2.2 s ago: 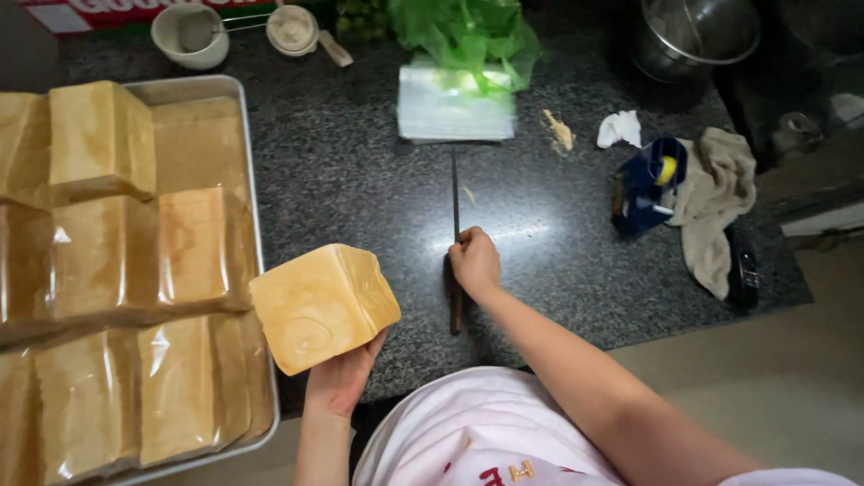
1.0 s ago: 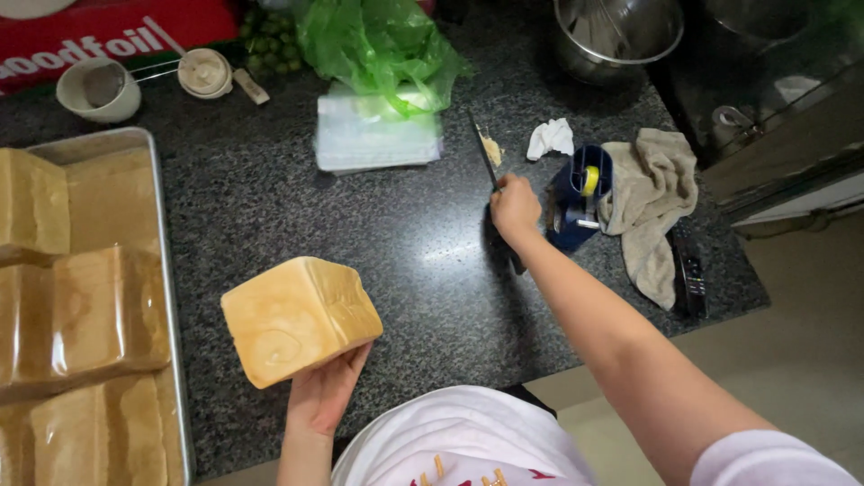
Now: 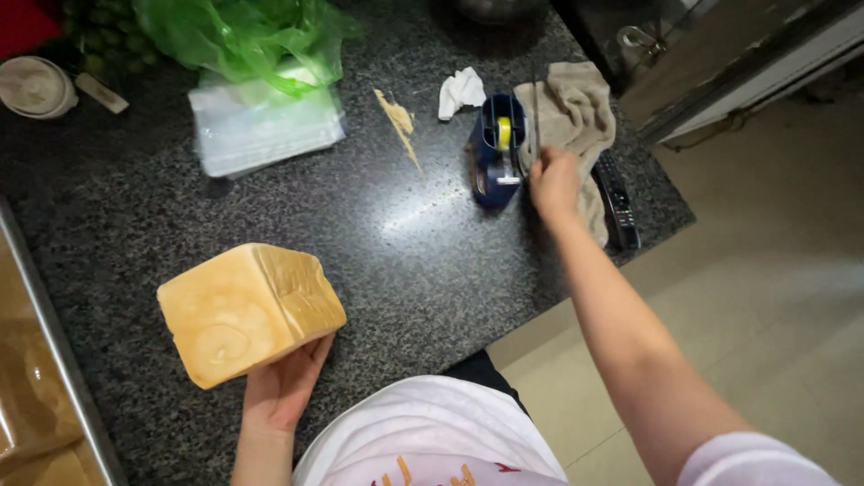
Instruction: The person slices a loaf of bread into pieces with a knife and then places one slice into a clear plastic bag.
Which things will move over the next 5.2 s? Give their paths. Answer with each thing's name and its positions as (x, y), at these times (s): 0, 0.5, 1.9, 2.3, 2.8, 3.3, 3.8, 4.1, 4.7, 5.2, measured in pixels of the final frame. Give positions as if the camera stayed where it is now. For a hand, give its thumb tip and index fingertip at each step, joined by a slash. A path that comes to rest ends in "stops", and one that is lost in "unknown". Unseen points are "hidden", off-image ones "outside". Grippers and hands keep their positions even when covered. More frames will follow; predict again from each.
golden bread loaf: (248, 313) (291, 288) (276, 272) (251, 285) (264, 281) (267, 270) stops
long bread knife with dark handle: (539, 155) (542, 302) (406, 261) stops
clear plastic bag: (266, 127) (266, 127) (266, 127) (266, 127) (266, 127) (266, 127) (266, 116) (265, 117) (191, 30) outside
left hand: (274, 323)/(291, 296) (302, 304)/(327, 284) (268, 297)/(278, 275) (211, 292)/(241, 264) (210, 282)/(249, 261) (232, 314)/(176, 286) (228, 309)/(159, 277) (227, 307)/(160, 277) (227, 313)/(175, 289) (123, 216)/(148, 201)
right hand: (539, 160)/(542, 150) (539, 317)/(545, 305) (316, 253)/(299, 247) (308, 230)/(281, 249) (309, 223)/(297, 249) (273, 137)/(276, 135) (273, 123)/(273, 114) (280, 113)/(282, 114) outside outside

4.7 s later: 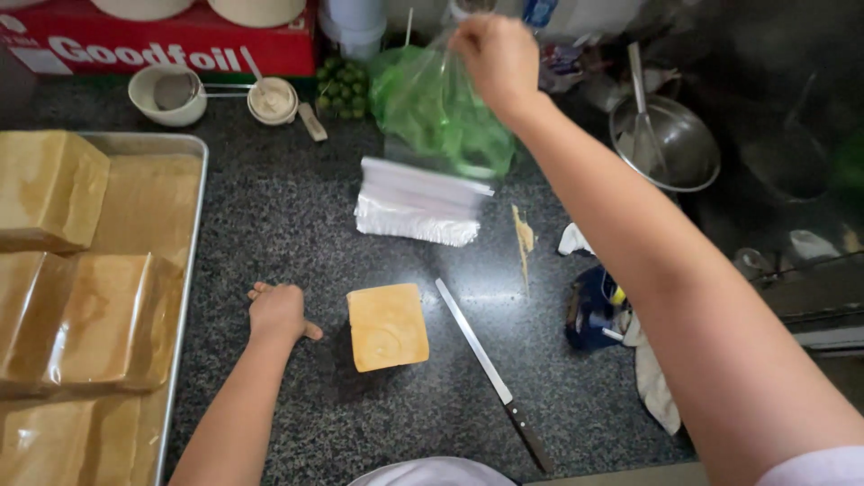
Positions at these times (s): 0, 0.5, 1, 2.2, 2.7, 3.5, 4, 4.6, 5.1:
clear plastic bag: (435, 128) (508, 133) (372, 240) (433, 388) (394, 327) (456, 302) outside (397, 138) (392, 188)
left hand: (314, 340)/(283, 297) (322, 238)/(329, 228) (314, 268)/(266, 204) (362, 337)/(366, 328) (337, 308)/(336, 321) (376, 349)/(368, 360) outside (314, 182)/(326, 174) (294, 237)/(306, 217)
right hand: (454, 40)/(460, 37) (545, 39)/(524, 32) (561, 199)/(553, 170) (427, 389)/(385, 287) (429, 293)/(443, 310) (492, 349)/(496, 337) outside (450, 205)/(452, 202) (433, 238)/(422, 226)

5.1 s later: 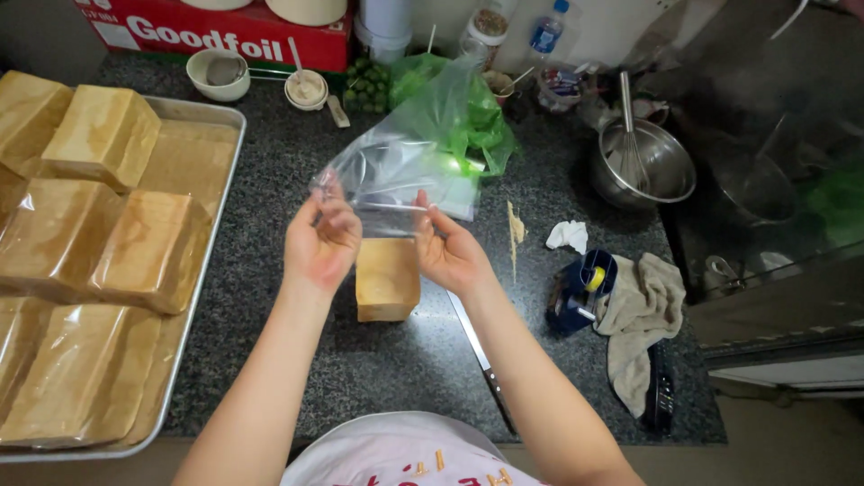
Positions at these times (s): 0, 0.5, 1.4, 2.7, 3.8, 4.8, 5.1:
clear plastic bag: (402, 155) (452, 94) (401, 249) (408, 273) (427, 208) (408, 255) (406, 253)
left hand: (317, 188)/(328, 171) (338, 153)/(342, 131) (335, 270)/(343, 263) (349, 302)/(331, 282) (312, 239)/(318, 230) (358, 282)/(366, 281) (358, 282)/(366, 283)
right hand: (433, 207)/(425, 193) (464, 159)/(457, 165) (441, 272)/(433, 272) (428, 298)/(420, 298) (417, 294)/(410, 293) stops

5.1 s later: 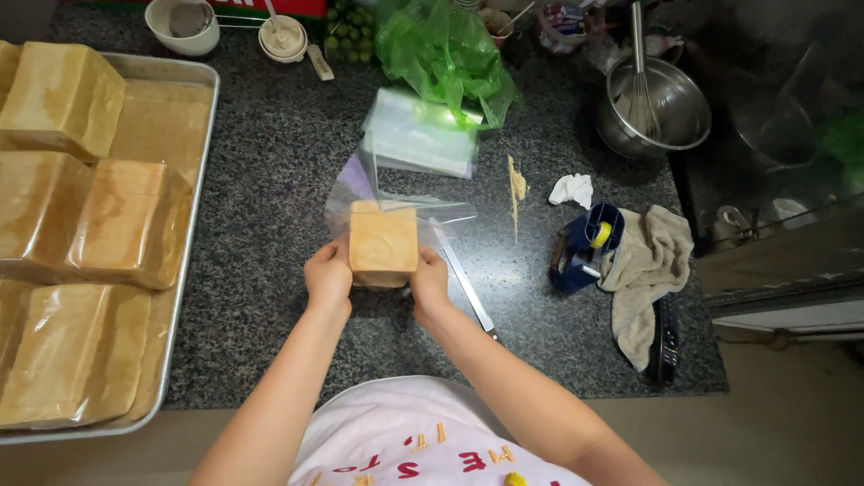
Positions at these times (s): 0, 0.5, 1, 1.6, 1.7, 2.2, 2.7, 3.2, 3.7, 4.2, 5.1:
golden bread loaf: (383, 243) (383, 243) (383, 243) (383, 243) (383, 243) (383, 243) (383, 243) (383, 243) (383, 243) (386, 232) (376, 224)
clear plastic bag: (396, 203) (386, 204) (381, 208) (375, 201) (375, 200) (380, 200) (373, 207) (368, 206) (376, 215) (372, 197) (374, 230)
left hand: (346, 235)/(355, 235) (344, 255)/(348, 252) (299, 165)/(330, 181) (324, 142)/(335, 109) (236, 107)/(262, 90) (343, 241)/(356, 245) (342, 252)/(343, 249) (349, 232)/(352, 235) (342, 242)/(340, 242) (350, 225)/(371, 227) (333, 232)/(334, 258)
right hand: (407, 250)/(403, 245) (417, 263)/(408, 253) (410, 254)/(406, 250) (407, 254)/(403, 252) (409, 254)/(404, 252) (407, 251)/(404, 255) (417, 259)/(421, 250) (412, 234)/(405, 239) (423, 245)/(425, 243) (408, 229)/(389, 227) (424, 227)/(427, 232)

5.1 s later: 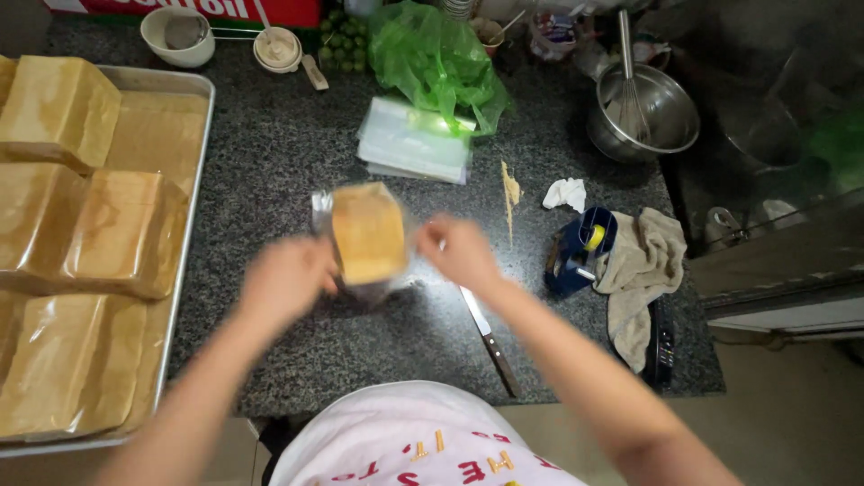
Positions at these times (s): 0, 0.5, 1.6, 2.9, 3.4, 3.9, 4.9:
golden bread loaf: (369, 238) (363, 267) (354, 270) (338, 271) (342, 272) (340, 266) (332, 270)
clear plastic bag: (367, 243) (366, 248) (342, 236) (343, 254) (343, 254) (329, 251) (333, 263)
left hand: (326, 246)/(327, 272) (296, 212)/(278, 244) (429, 298)/(387, 229) (277, 232)/(284, 229) (341, 320)/(271, 282) (337, 281)/(279, 260) (265, 287)/(276, 267)
right hand: (417, 239)/(420, 243) (435, 220)/(451, 225) (341, 218)/(309, 176) (408, 239)/(420, 241) (381, 305)/(393, 247) (359, 264)/(366, 232) (398, 277)/(416, 255)

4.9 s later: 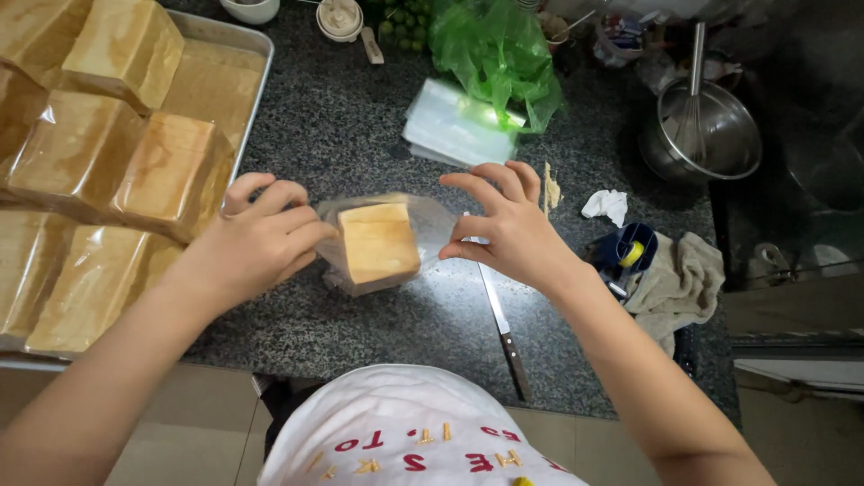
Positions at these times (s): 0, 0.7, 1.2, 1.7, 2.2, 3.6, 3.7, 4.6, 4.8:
clear plastic bag: (381, 239) (379, 236) (383, 224) (372, 221) (370, 227) (372, 220) (368, 220) (372, 221) (378, 228)
left hand: (312, 251)/(327, 234) (307, 231)/(312, 227) (357, 276)/(303, 218) (363, 251)/(340, 222) (366, 253)/(340, 221) (356, 118)/(353, 109) (310, 137)/(309, 117) (390, 308)/(384, 251) (383, 302)/(391, 254)
right hand: (443, 263)/(464, 244) (435, 257)/(445, 243) (423, 272)/(463, 196) (401, 247)/(410, 211) (388, 263)/(393, 224) (399, 252)/(408, 214) (387, 259)/(399, 213) (387, 271)/(401, 209) (416, 239)/(434, 190)

